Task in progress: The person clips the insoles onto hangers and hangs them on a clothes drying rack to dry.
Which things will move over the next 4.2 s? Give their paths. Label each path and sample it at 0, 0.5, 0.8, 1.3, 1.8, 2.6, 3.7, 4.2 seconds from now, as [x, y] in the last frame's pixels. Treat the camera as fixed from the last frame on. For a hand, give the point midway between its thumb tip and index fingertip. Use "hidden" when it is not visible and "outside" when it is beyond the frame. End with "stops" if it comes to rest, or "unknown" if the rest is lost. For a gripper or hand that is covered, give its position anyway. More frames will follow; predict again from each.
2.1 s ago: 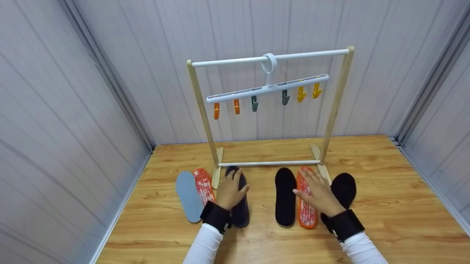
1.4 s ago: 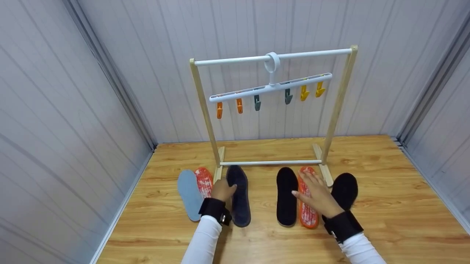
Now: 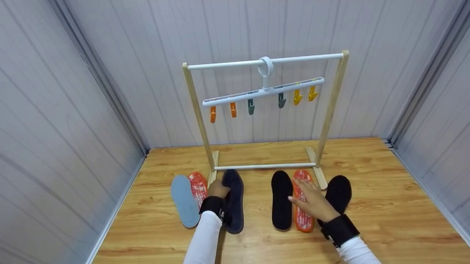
dark navy insole: [234, 202] [235, 200] [238, 189] [242, 174] [243, 169] [245, 164] [248, 155] [250, 154]
left hand: [224, 188] [226, 180] [229, 173] [232, 166] [232, 162] [234, 158] [238, 149] [240, 147]
right hand: [289, 186] [287, 182] [281, 179] [272, 148] [257, 118] [250, 101] stops

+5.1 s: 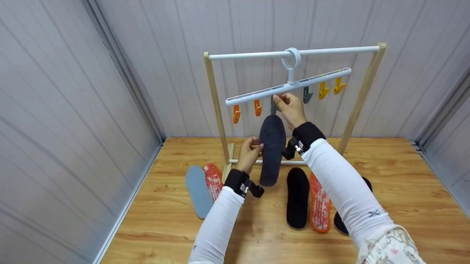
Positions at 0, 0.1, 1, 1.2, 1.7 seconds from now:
dark navy insole: [272, 149] [272, 148] [272, 144] [272, 143] [270, 135]

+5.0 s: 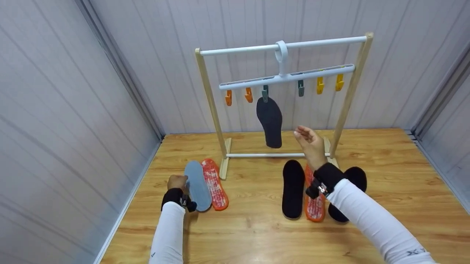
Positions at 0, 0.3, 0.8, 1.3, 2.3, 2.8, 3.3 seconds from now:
light blue insole: [198, 186] [203, 188] [201, 187] [206, 189] [201, 189] [190, 180] [207, 163]
left hand: [184, 178] [187, 178] [188, 180] [191, 180] [184, 179] [173, 168] [192, 152]

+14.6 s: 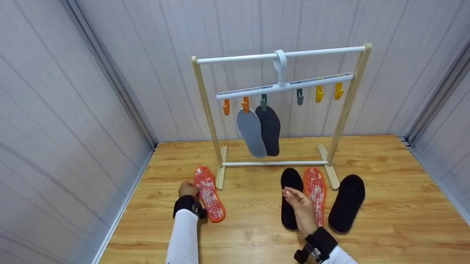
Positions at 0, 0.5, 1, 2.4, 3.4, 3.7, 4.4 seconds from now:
orange patterned insole: [209, 194] [210, 194] [211, 193] [219, 172] [223, 157] [225, 158] [228, 154]
left hand: [195, 187] [196, 185] [197, 183] [206, 161] [210, 150] [213, 151] [216, 146]
right hand: [285, 189] [285, 189] [285, 188] [251, 137] [229, 108] [225, 102] [223, 101]

